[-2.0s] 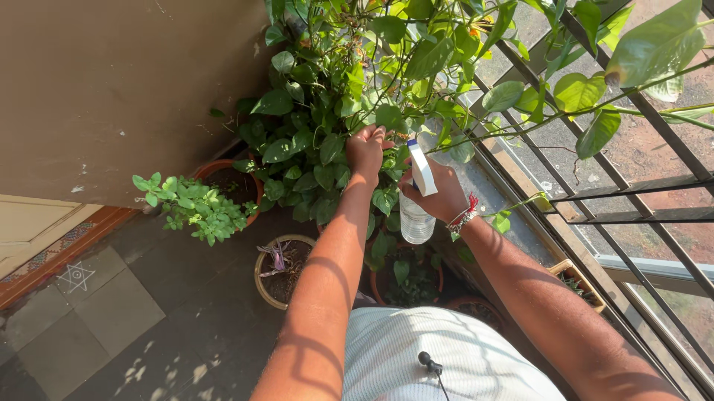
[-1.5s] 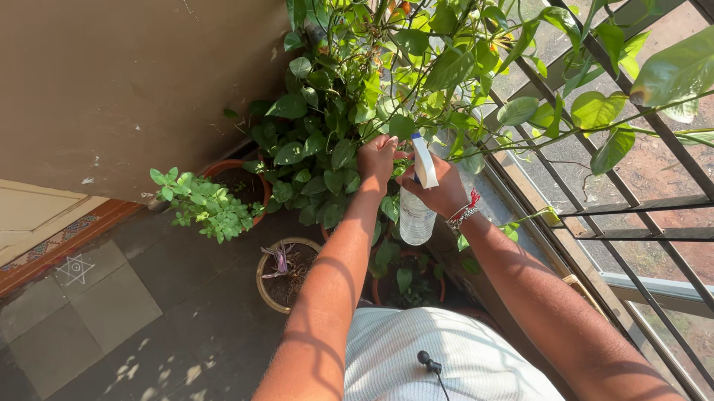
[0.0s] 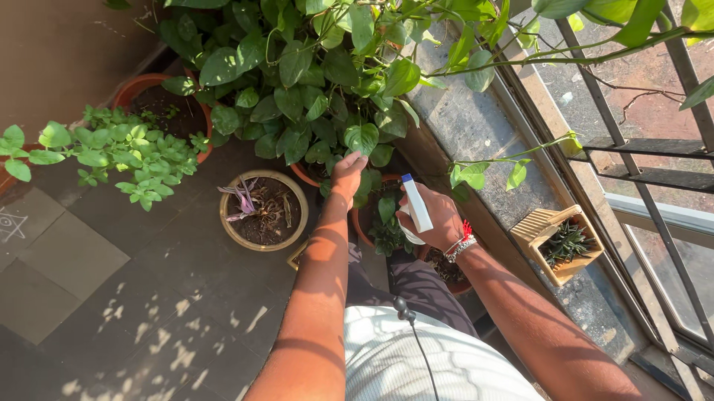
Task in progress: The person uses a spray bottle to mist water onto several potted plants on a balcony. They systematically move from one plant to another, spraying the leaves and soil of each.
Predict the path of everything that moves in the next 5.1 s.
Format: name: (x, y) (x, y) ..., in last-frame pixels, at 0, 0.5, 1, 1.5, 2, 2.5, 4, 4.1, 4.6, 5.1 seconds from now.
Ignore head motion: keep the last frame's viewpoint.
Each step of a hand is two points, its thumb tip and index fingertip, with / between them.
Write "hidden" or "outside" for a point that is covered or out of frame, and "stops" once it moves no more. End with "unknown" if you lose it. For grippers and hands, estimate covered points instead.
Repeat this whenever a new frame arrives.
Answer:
clear spray bottle with white and blue trigger head: (415, 212) (402, 213) (399, 215) (409, 219) (440, 240) (445, 286) (290, 317) (271, 322) (245, 297) (272, 253)
left hand: (364, 157)/(359, 151) (366, 161)/(361, 153) (366, 158)/(362, 150) (362, 160)/(360, 151) (298, 206)/(302, 210) (297, 294)/(302, 296) (99, 395)/(108, 393) (98, 388)/(108, 383) (104, 362)/(114, 360) (91, 318)/(101, 314)
right hand: (398, 217)/(404, 189) (388, 219)/(391, 198) (386, 225)/(390, 203) (392, 227)/(396, 198) (428, 240)/(435, 214) (434, 284)/(443, 257) (289, 304)/(298, 282) (266, 306)/(275, 283) (238, 282)/(250, 260) (266, 243)/(281, 220)

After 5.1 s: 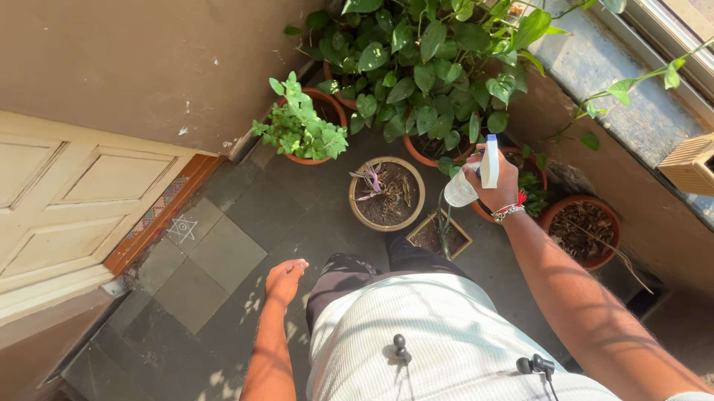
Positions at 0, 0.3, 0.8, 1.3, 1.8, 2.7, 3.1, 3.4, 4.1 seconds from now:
clear spray bottle with white and blue trigger head: (471, 178) (484, 176) (470, 182) (471, 173) (470, 175) (487, 129) (505, 110) (529, 115) (526, 118)
left hand: (300, 269)/(304, 268) (296, 244)/(300, 248) (273, 207)/(275, 210) (280, 210)/(281, 214) (289, 204)/(290, 209) (333, 139)/(339, 143) (362, 134)/(368, 141) (366, 144)/(371, 150) (356, 149)/(362, 153)
right hand: (465, 170)/(478, 148) (479, 168)/(495, 147) (475, 166)/(494, 151) (474, 159)/(494, 143) (470, 164)/(489, 148) (486, 116)/(507, 95) (502, 100)/(518, 79) (520, 109)/(535, 85) (523, 108)/(541, 86)

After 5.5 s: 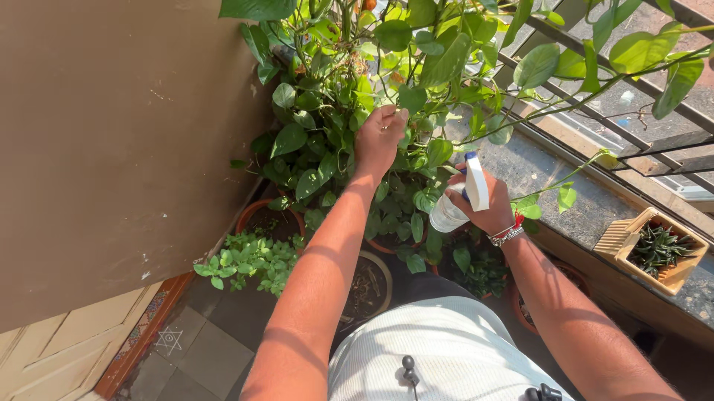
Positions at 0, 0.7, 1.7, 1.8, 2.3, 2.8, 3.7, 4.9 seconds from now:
clear spray bottle with white and blue trigger head: (460, 199) (425, 168) (432, 179) (435, 179) (438, 173) (427, 167) (435, 171) (434, 159)
left hand: (402, 115)/(397, 112) (406, 117)/(411, 128) (382, 94)/(368, 82) (373, 79)/(352, 54) (392, 33)/(392, 34) (405, 94)/(408, 97) (394, 64)/(393, 76) (421, 94)/(430, 92)
right hand: (448, 194)/(457, 169) (405, 162)/(411, 135) (413, 175)/(423, 146) (416, 177)/(427, 148) (420, 171)/(429, 143) (409, 162)/(420, 131) (416, 167)/(430, 138) (414, 150)/(430, 120)

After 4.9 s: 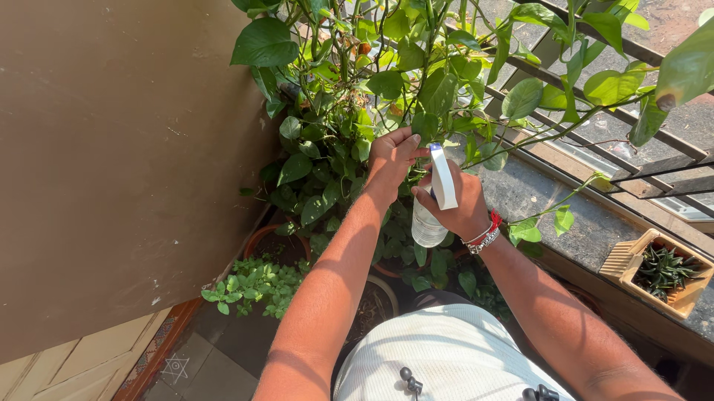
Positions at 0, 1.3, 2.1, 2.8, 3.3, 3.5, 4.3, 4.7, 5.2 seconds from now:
clear spray bottle with white and blue trigger head: (434, 200) (430, 252) (409, 256) (414, 257) (425, 266) (423, 270) (414, 267) (414, 264) (396, 261)
left hand: (418, 137)/(427, 134) (379, 223)/(366, 212) (380, 216)/(383, 213) (377, 224)/(377, 219) (379, 246)/(375, 241) (399, 231)/(390, 226) (397, 231)/(401, 228) (361, 232)/(354, 230) (338, 220)/(340, 221)
right hand: (414, 193)/(427, 164) (417, 258)/(418, 240) (395, 258)/(397, 239) (403, 263)/(401, 245) (416, 273)/(411, 255) (414, 277)/(411, 262) (404, 272)/(402, 254) (403, 270)/(403, 251) (386, 266)/(382, 247)

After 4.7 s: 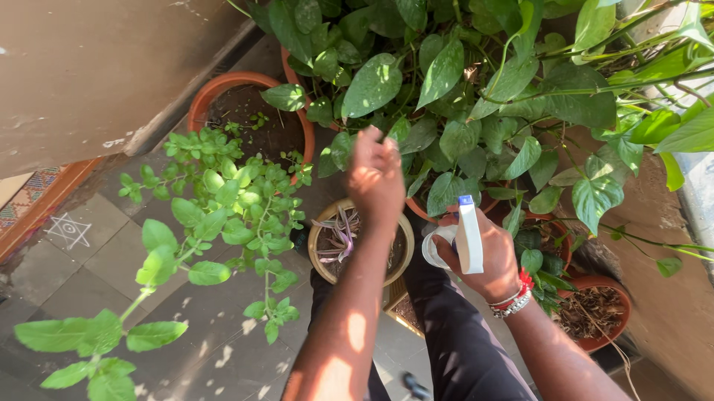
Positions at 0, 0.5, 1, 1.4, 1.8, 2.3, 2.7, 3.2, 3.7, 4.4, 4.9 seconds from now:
clear spray bottle with white and blue trigger head: (457, 241) (440, 225) (446, 212) (435, 208) (429, 210) (426, 206) (427, 204) (448, 211) (461, 227) (387, 226) (381, 227)
left hand: (391, 144)/(379, 135) (370, 103)/(368, 108) (391, 89)/(390, 89) (407, 109)/(409, 104) (407, 113)/(404, 104) (411, 116)/(406, 106) (410, 120)/(403, 110) (363, 127)/(363, 118) (338, 157)/(326, 154) (340, 171)/(337, 169) (332, 181)/(329, 178)
right hand: (435, 241)/(449, 212) (416, 225)/(428, 192) (419, 211)/(434, 176) (407, 209)/(424, 173) (401, 213)/(418, 180) (398, 210)/(415, 174) (400, 204)/(415, 178) (430, 204)/(448, 173) (440, 229)/(446, 207) (374, 236)/(375, 201) (372, 237)/(376, 211)

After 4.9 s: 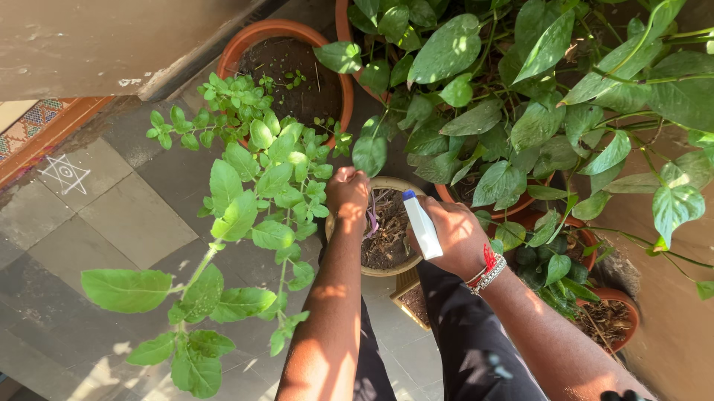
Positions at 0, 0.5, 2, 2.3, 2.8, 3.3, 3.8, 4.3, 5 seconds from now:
clear spray bottle with white and blue trigger head: (422, 227) (469, 232) (511, 227) (457, 213) (435, 197) (438, 191) (424, 190) (462, 194) (523, 245)
left hand: (362, 176)/(357, 172) (393, 149)/(387, 140) (408, 142)/(391, 136) (420, 133)/(421, 125) (416, 137)/(419, 124) (419, 143)/(422, 127) (422, 141)/(424, 132) (419, 139)/(419, 129) (409, 136)/(410, 125)
right hand: (411, 236)/(418, 210) (444, 232)/(451, 213) (490, 223)/(507, 195) (434, 219)/(445, 191) (418, 190)/(427, 167) (419, 179)/(425, 163) (406, 183)/(416, 152) (438, 208)/(442, 180) (602, 207)/(516, 109)

